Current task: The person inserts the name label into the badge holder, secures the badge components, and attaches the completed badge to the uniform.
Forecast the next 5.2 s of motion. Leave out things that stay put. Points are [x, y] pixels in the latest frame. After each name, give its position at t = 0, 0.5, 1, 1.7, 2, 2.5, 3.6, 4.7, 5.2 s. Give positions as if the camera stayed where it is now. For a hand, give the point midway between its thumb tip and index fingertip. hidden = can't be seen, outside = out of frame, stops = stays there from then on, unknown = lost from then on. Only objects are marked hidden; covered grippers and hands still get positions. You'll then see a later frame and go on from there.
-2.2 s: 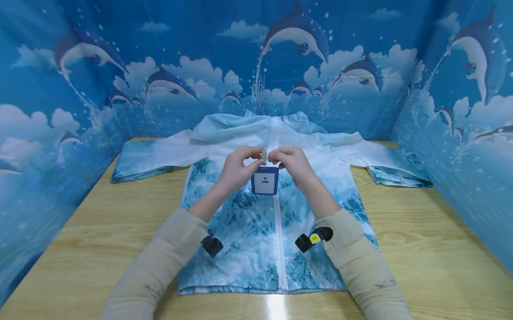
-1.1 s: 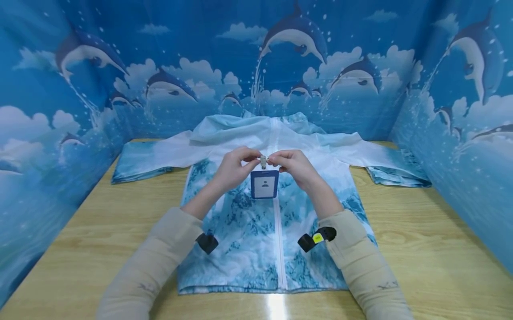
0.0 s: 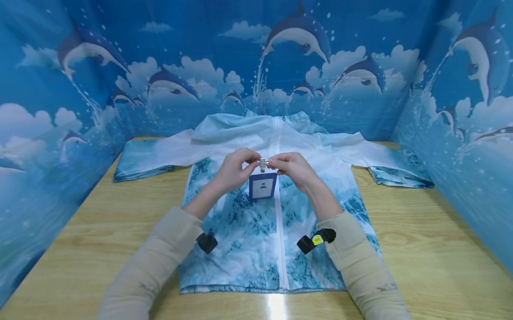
blue badge holder with metal clip: [262, 186] [262, 186] [263, 185] [264, 186] [264, 187] [263, 187] [258, 181] [216, 200] [222, 195]
left hand: [260, 162] [261, 163] [261, 163] [261, 164] [261, 164] [261, 162] [258, 152] [218, 162] [224, 156]
right hand: [267, 161] [267, 161] [269, 161] [270, 161] [270, 162] [269, 161] [263, 157] [224, 169] [229, 166]

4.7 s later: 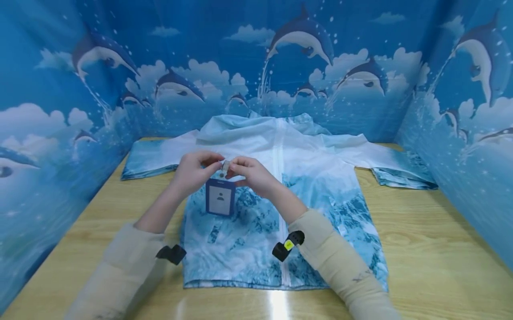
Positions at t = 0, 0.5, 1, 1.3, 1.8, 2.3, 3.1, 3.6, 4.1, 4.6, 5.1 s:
blue badge holder with metal clip: [220, 197] [226, 194] [228, 188] [225, 186] [226, 186] [226, 187] [229, 185] [231, 184] stops
left hand: [223, 160] [229, 156] [229, 152] [224, 152] [227, 152] [227, 155] [233, 156] [236, 157] stops
right hand: [228, 167] [234, 164] [243, 154] [253, 148] [244, 151] [245, 156] stops

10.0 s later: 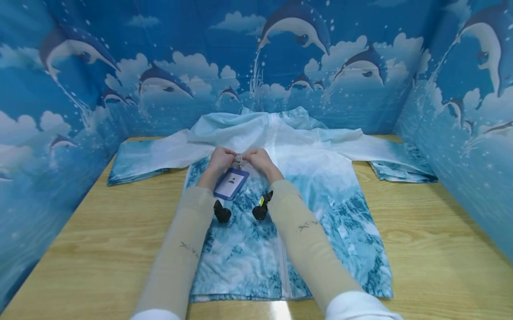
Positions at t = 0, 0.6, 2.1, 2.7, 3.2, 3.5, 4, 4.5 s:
blue badge holder with metal clip: [231, 184] [233, 182] [241, 184] stops

